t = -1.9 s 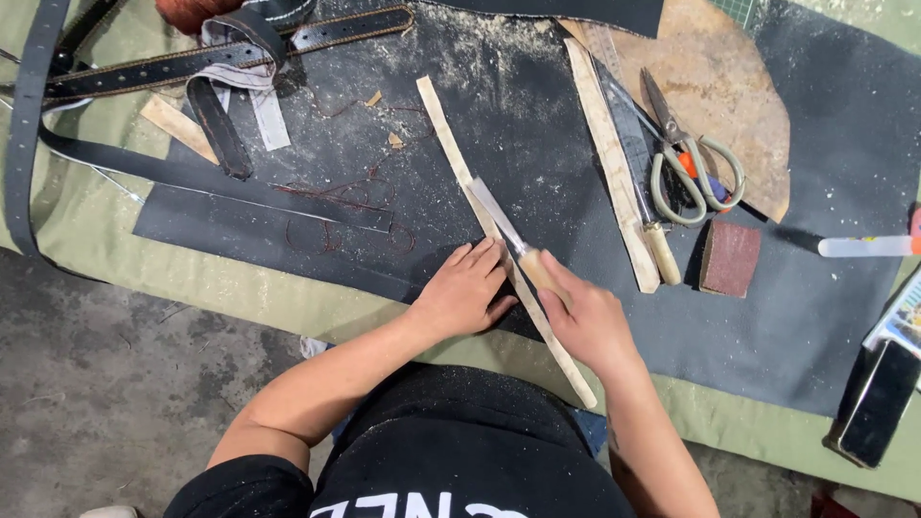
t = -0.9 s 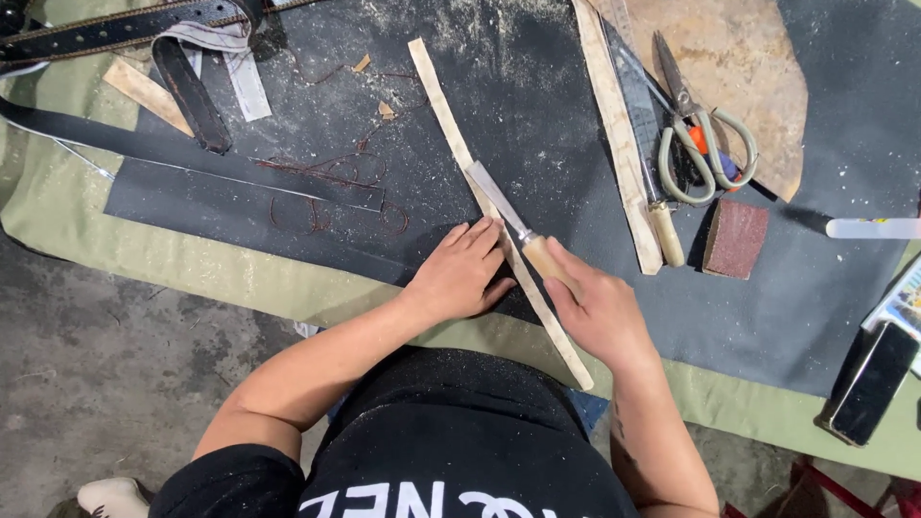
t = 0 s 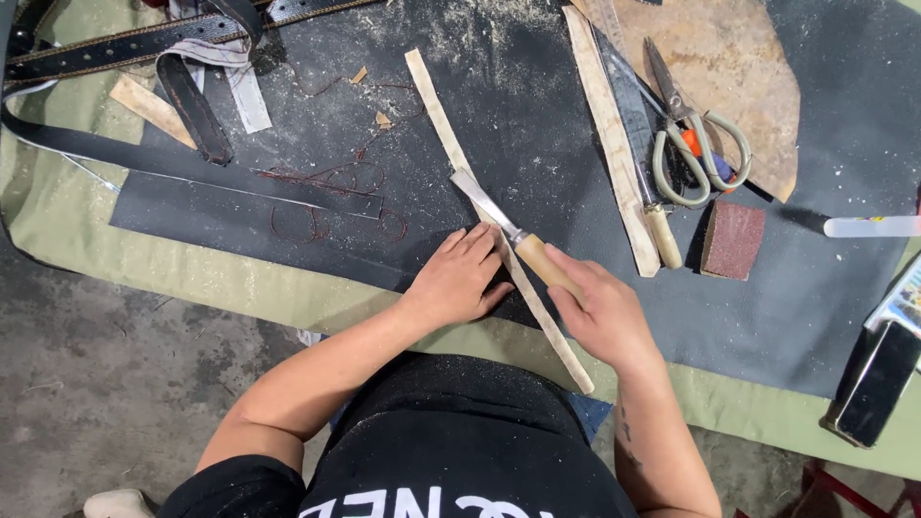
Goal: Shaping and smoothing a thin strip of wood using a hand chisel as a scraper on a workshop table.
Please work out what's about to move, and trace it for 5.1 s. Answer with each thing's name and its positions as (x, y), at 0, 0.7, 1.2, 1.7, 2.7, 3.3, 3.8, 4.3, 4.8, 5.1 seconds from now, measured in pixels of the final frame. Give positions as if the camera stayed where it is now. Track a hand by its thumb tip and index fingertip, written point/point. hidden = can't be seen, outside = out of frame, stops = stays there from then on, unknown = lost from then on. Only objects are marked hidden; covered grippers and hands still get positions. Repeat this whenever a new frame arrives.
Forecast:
wooden-handled chisel: (518, 239) (528, 240) (529, 244) (525, 243) (508, 220) (500, 208) (497, 206) (494, 202) (499, 196) (513, 203)
right hand: (555, 293)/(545, 251) (554, 287)/(554, 249) (556, 290)/(554, 255) (551, 291)/(551, 255) (533, 265)/(533, 228) (524, 254)/(525, 216) (521, 251)/(523, 216) (517, 247)/(520, 211) (525, 242)/(532, 205) (536, 254)/(546, 221)

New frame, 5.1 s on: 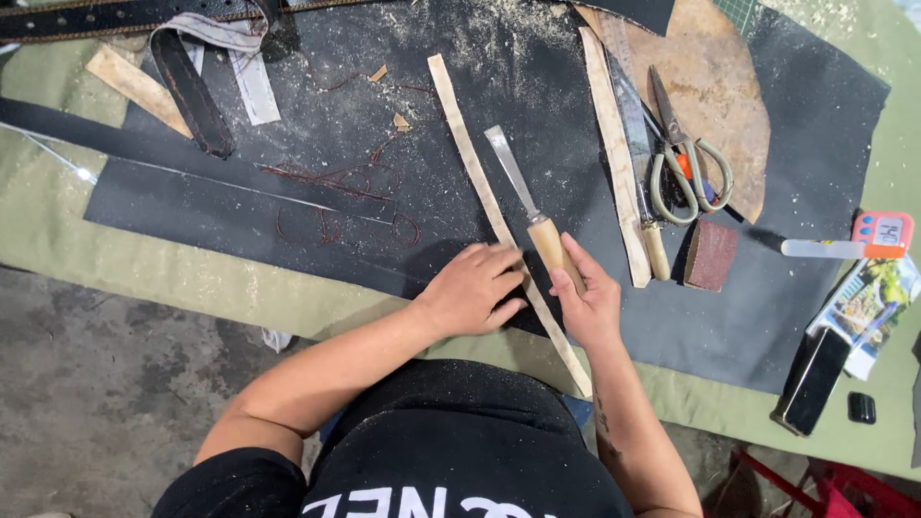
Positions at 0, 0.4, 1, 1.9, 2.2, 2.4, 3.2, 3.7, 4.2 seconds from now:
thin pale wood strip: (502, 230) (500, 228) (503, 234) (530, 272) stops
wooden-handled chisel: (535, 217) (517, 215) (574, 224) (547, 247) (532, 217) (544, 236) (519, 196) (520, 202) (531, 216)
left hand: (525, 303)/(525, 273) (526, 317)/(527, 284) (526, 268)/(526, 266) (529, 288)/(508, 228) stops
right hand: (557, 268)/(567, 236) (539, 264)/(550, 234) (592, 277)/(603, 248) (578, 291)/(573, 263) (559, 261)/(556, 231) (573, 282)/(571, 249) (546, 236)/(545, 206) (550, 242)/(549, 213) (554, 258)/(554, 229)

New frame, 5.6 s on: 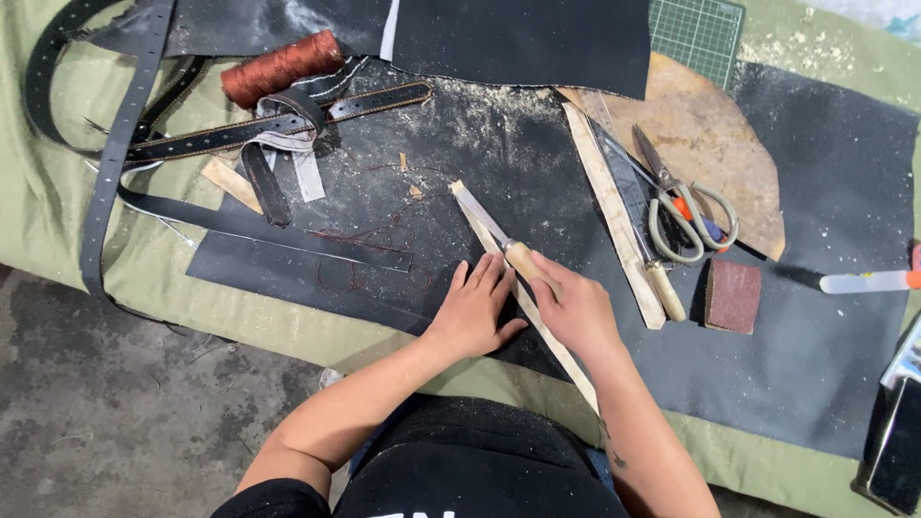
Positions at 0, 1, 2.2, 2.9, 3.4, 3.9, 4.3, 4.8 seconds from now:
wooden-handled chisel: (509, 246) (534, 275) (568, 264) (546, 297) (566, 321) (554, 311) (548, 302) (539, 300)
left hand: (525, 328)/(512, 272) (524, 326)/(511, 270) (524, 323)/(513, 274) (550, 348)/(537, 308) (549, 354)/(543, 311) stops
right hand: (534, 282)/(534, 256) (559, 312)/(559, 285) (580, 311)/(594, 285) (572, 353)/(570, 312) (593, 371)/(588, 333) (578, 353)/(574, 315) (571, 342)/(568, 307) (563, 342)/(565, 310)

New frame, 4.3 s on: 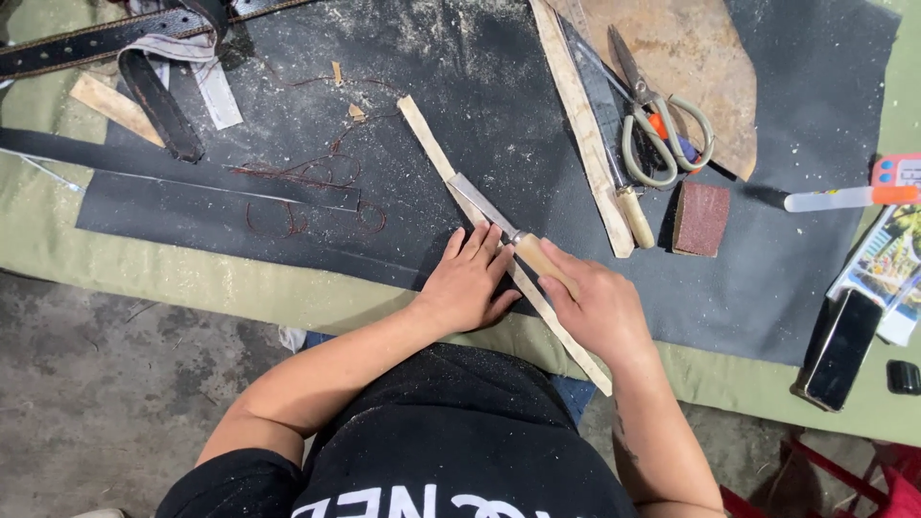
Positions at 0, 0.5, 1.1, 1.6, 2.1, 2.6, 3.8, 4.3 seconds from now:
wooden-handled chisel: (518, 239) (501, 241) (476, 196) (467, 169) (443, 144) (434, 131) (586, 223) (611, 278)
left hand: (517, 297)/(511, 248) (519, 297)/(508, 250) (517, 298)/(508, 250) (517, 296)/(509, 249) (519, 296)/(506, 251) (518, 298)/(507, 250) (502, 264)/(514, 239) (495, 253)/(503, 243)
right hand: (543, 281)/(539, 243) (534, 281)/(536, 247) (507, 251)/(509, 215) (505, 235)/(506, 199) (498, 222)/(498, 187) (497, 219)/(497, 182) (567, 252)/(589, 223) (511, 264)/(531, 229)

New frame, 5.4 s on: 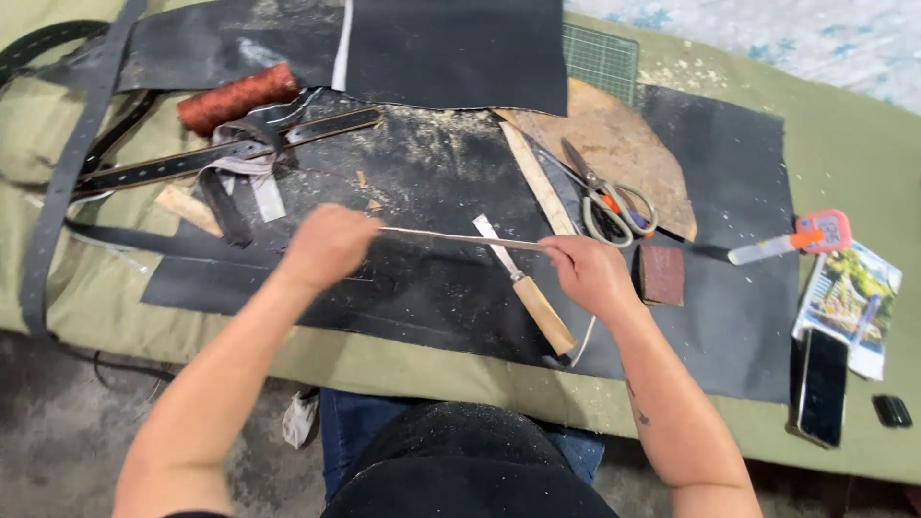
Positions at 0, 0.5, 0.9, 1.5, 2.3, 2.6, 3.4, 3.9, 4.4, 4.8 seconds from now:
thin pale wood strip: (468, 239) (442, 268) (454, 257) (410, 231) (472, 272) (459, 270) (459, 258) (416, 240) (369, 224) (398, 234)
left hand: (372, 230)/(379, 229) (421, 259)/(452, 227) (372, 232)/(385, 229) (303, 233)/(285, 209) (412, 247)/(418, 238) (364, 230)/(385, 226) (418, 263)/(437, 242) (273, 232)/(287, 206) (282, 250)/(261, 230) (319, 266)/(304, 258)
right hand: (548, 250)/(541, 244) (464, 267)/(461, 257) (530, 277)/(523, 272) (595, 260)/(586, 246) (461, 279)/(464, 240) (493, 291)/(490, 273) (511, 292)/(499, 284) (590, 267)/(582, 262) (612, 270)/(616, 238) (511, 284)/(512, 277)

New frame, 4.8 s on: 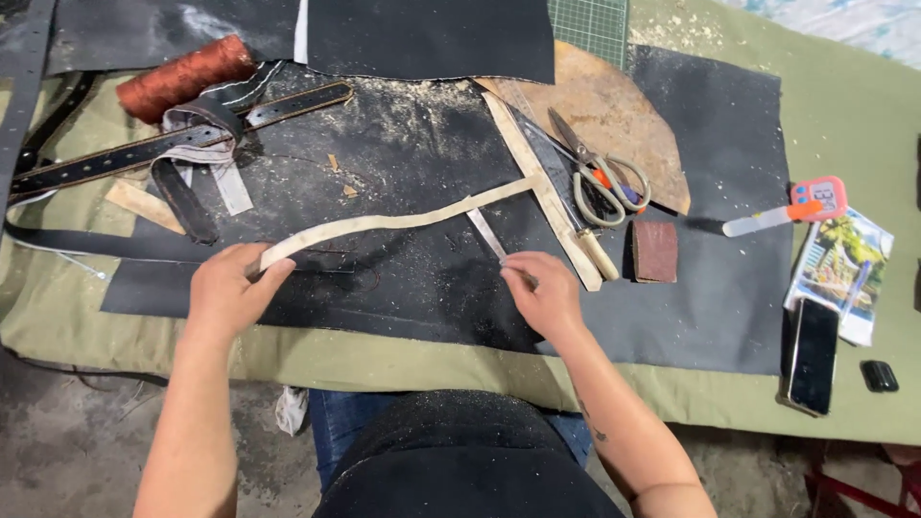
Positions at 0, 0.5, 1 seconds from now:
thin pale wood strip: (377, 222) (457, 274) (468, 271)
left hand: (293, 262)/(277, 252) (400, 314)/(393, 306) (290, 234)/(278, 234)
right hand: (500, 270)/(501, 263) (529, 235)/(504, 222) (581, 282)/(567, 272)

